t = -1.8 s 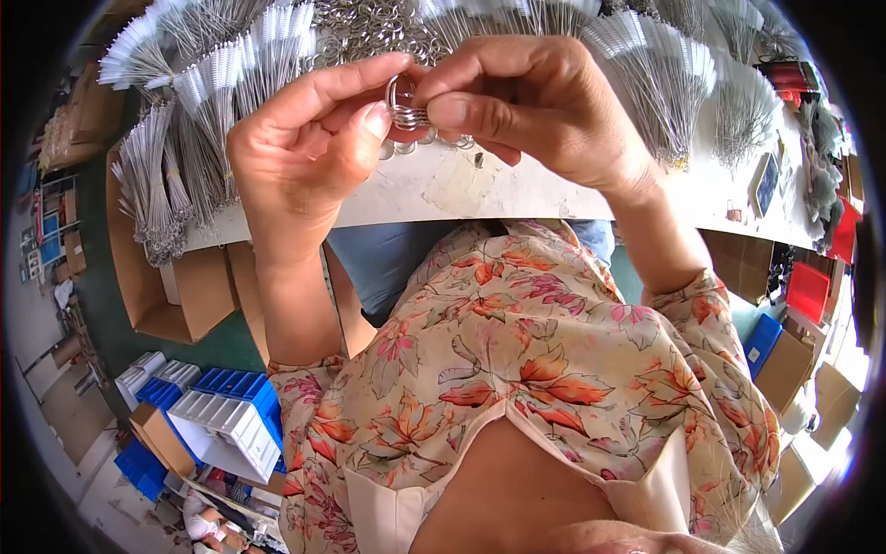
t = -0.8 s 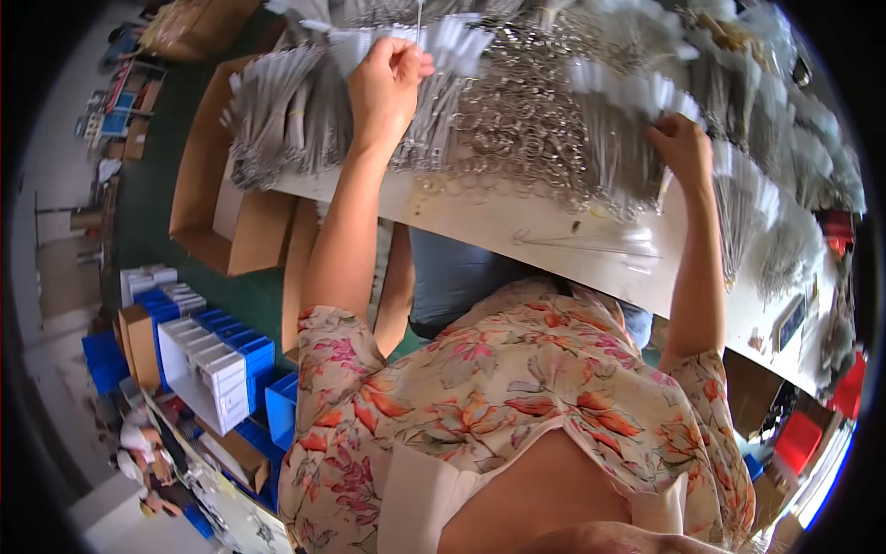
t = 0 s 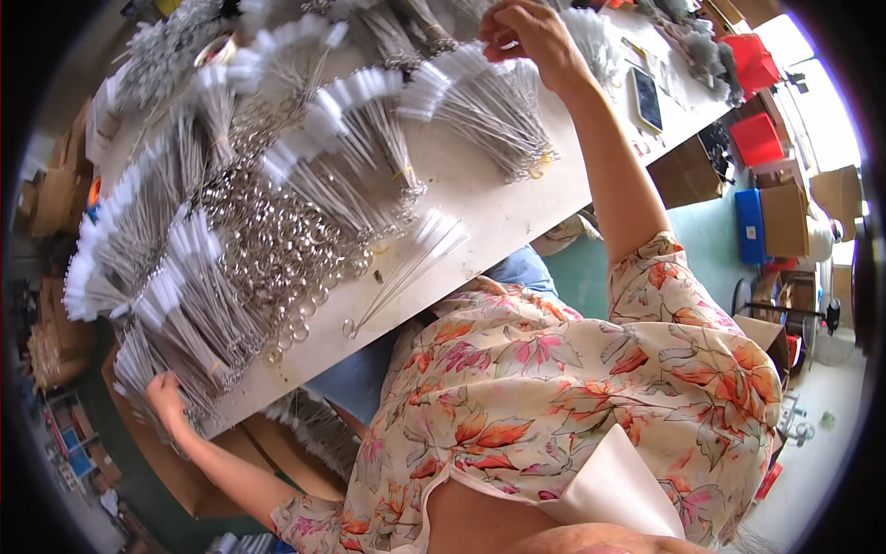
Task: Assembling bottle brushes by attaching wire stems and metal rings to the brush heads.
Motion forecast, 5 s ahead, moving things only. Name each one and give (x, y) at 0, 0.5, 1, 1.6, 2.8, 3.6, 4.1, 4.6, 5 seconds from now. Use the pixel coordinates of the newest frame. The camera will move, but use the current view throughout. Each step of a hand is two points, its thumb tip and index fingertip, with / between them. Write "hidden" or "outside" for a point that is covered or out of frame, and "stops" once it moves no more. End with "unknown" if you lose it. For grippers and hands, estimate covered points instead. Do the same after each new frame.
bottle brush set on a metal ring: (411, 269) (411, 269) (411, 269) (411, 269) (411, 269) (342, 296) (345, 285) (324, 282) (333, 289)
small bunch of white wire brushes: hidden hidden hidden (290, 193) (448, 278) (355, 306) (346, 303) (302, 301) hidden
left hand: (169, 374)/(173, 378) (143, 374)/(143, 375) (164, 318)/(176, 309) (311, 201)/(303, 182) (382, 308)/(364, 290) (316, 315)/(315, 297) (314, 308)/(296, 278) (279, 307)/(261, 282) (274, 310)/(257, 269)
right hand: (492, 11)/(483, 24) (491, 56)/(490, 57) (557, 54)/(561, 51) (320, 206)/(295, 187) (433, 279)/(431, 283) (359, 308)/(355, 307) (346, 298)/(348, 308) (301, 300)/(301, 294) (302, 284)/(295, 276)

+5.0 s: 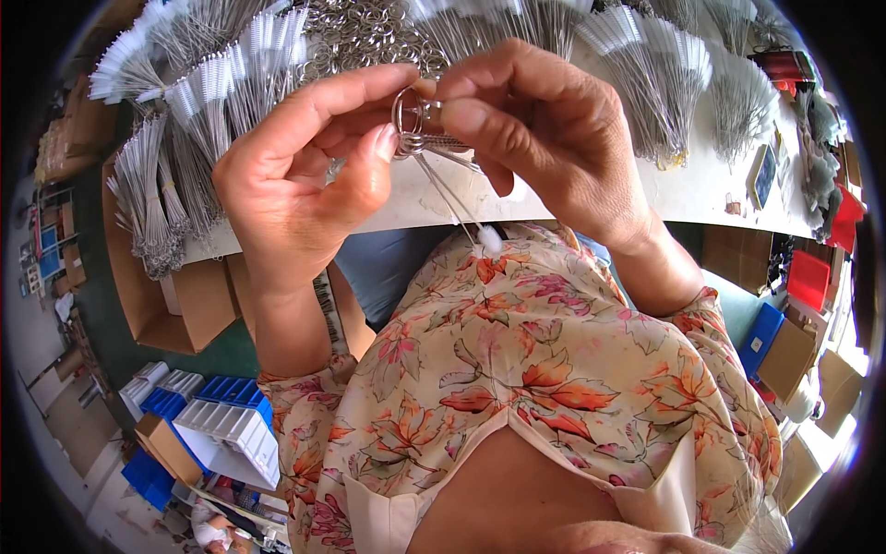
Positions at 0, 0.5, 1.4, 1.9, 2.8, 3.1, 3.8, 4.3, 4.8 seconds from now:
bottle brush set on a metal ring: (432, 155) (442, 163) (393, 143) (355, 190) (297, 239) (290, 255) (282, 226) (286, 228) (278, 229)
left hand: (380, 134)/(388, 70) (403, 137)/(416, 81) (369, 136)/(384, 133) (215, 147)/(263, 107) (301, 235)/(296, 231) (308, 259)/(308, 254) (275, 223)/(281, 225) (278, 220)/(280, 227) (279, 220)/(276, 221)
right hand: (456, 118)/(442, 104) (459, 134)/(445, 126) (434, 144)/(420, 133) (339, 164)/(336, 141) (411, 223)/(407, 216) (404, 223)/(402, 218) (431, 200)/(419, 200) (426, 191)/(415, 193) (423, 192)/(416, 194)

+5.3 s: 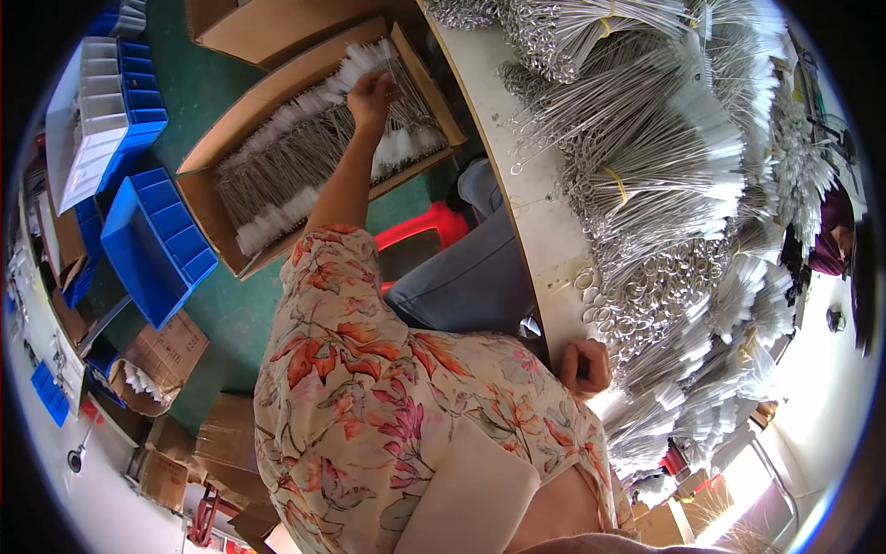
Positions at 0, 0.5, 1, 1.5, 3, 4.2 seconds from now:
bottle brush set on a metal ring: (381, 72) (363, 68) (314, 72) (412, 218) (389, 223) (369, 138)
left hand: (390, 76)/(389, 75) (370, 62)/(374, 65) (315, 65)/(322, 66) (427, 248)/(423, 244) (408, 262)/(418, 241) (381, 151)/(384, 152)
right hand: (571, 345)/(574, 344) (572, 343)/(572, 342) (511, 333)/(457, 332) (419, 273)/(397, 280) (415, 267)/(411, 298) (402, 286)/(398, 302)

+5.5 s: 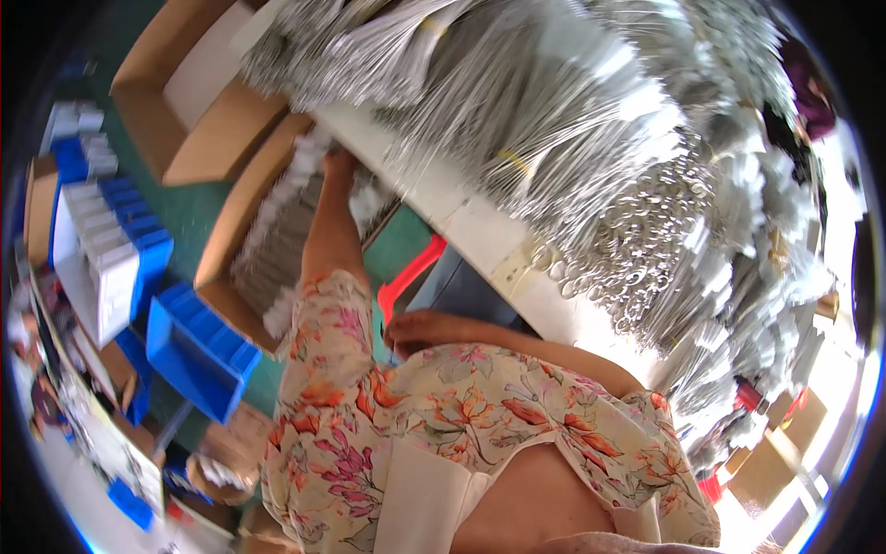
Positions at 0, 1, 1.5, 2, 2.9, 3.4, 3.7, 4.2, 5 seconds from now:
left hand: (348, 140)/(358, 138) outside (586, 19)/(589, 17) (572, 40)/(573, 33) (637, 36)/(623, 31) (707, 0)/outside outside (576, 62)/(571, 77) (582, 184)/(582, 191)
right hand: (393, 333)/(388, 345) (684, 385)/(668, 375) (718, 368)/(699, 361) (712, 344)/(694, 342) (725, 228)/(718, 245) (780, 211)/(773, 207) (776, 312)/(773, 312) (775, 321)/(774, 320) (768, 273)/(767, 274)

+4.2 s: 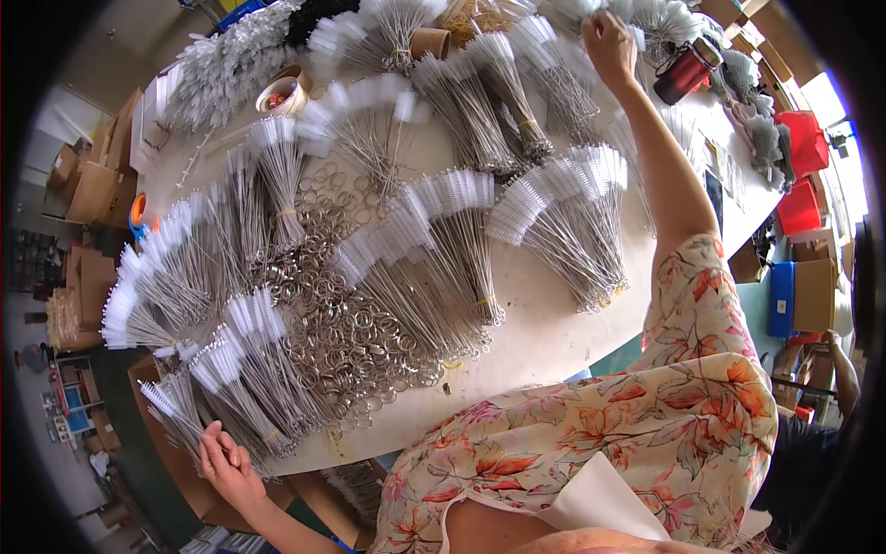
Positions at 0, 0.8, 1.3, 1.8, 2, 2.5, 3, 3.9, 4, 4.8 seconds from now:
set of white bottle brushes: hidden hidden (318, 342) (567, 284) (563, 298) (581, 296) (400, 352) (452, 362) (453, 364) (380, 422)
metal ring: hidden hidden hidden hidden hidden hidden (361, 365) (363, 453) (365, 450) (363, 440)
left hand: (203, 436)/(213, 422) (254, 445)/(266, 432) (354, 351)/(349, 342) (459, 385)/(453, 374) (469, 390)/(462, 378) (344, 289)/(335, 282) (349, 356)/(352, 343) (362, 450)/(352, 431) (365, 449)/(353, 431) (356, 439)/(346, 419)
right hand: (582, 25)/(585, 23) (488, 47)/(498, 42) (367, 353)/(345, 334) (511, 320)/(509, 326) (510, 350)/(508, 348) (518, 345)/(517, 340) (387, 375)/(383, 365) (399, 443)/(387, 449) (400, 444)/(388, 449) (383, 441)/(381, 433)

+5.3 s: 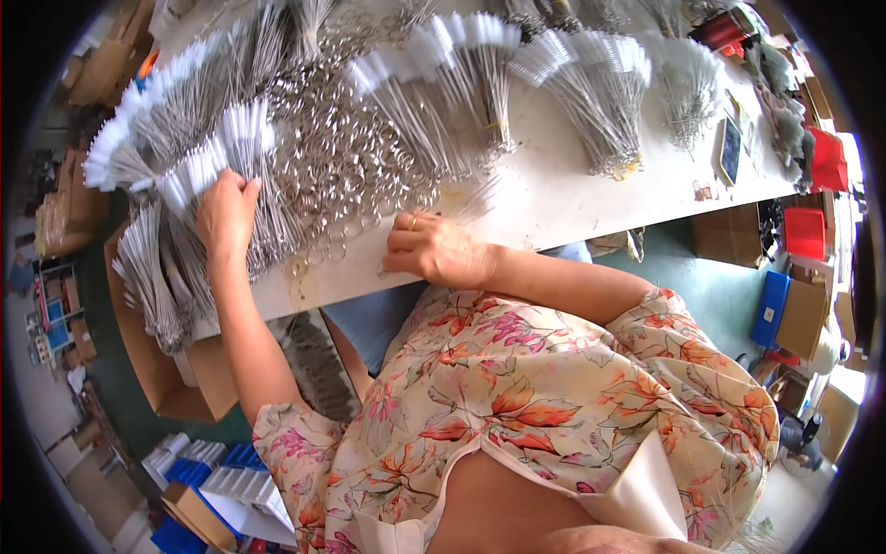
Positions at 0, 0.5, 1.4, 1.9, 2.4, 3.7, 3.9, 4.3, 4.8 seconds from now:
set of white bottle brushes: (454, 222) (462, 225) (462, 225) (462, 225) (462, 225) (462, 225) (462, 225) (451, 220) (371, 245)
metal ring: (386, 269) (385, 268) (384, 267) (384, 267) (384, 267) hidden hidden (378, 257) (360, 242)
small bunch of white wire brushes: hidden hidden hidden hidden hidden (430, 247) (488, 272) (595, 210) (399, 248)
left hand: (252, 179)/(238, 183) (246, 182)/(240, 190) (173, 261)/(176, 270) (128, 248)/(126, 239) (222, 166)/(245, 153) (418, 267)/(403, 221) (469, 277)/(455, 260) (372, 263)/(366, 262) (348, 247)/(359, 233)
right hand: (406, 259)/(392, 257) (405, 96)/(417, 87) (586, 78)/(586, 75) (705, 37)/(695, 38) (717, 34)/(706, 32) (412, 244)/(416, 265) (481, 263)/(480, 276) (529, 212)/(530, 209) (404, 249)/(398, 243)

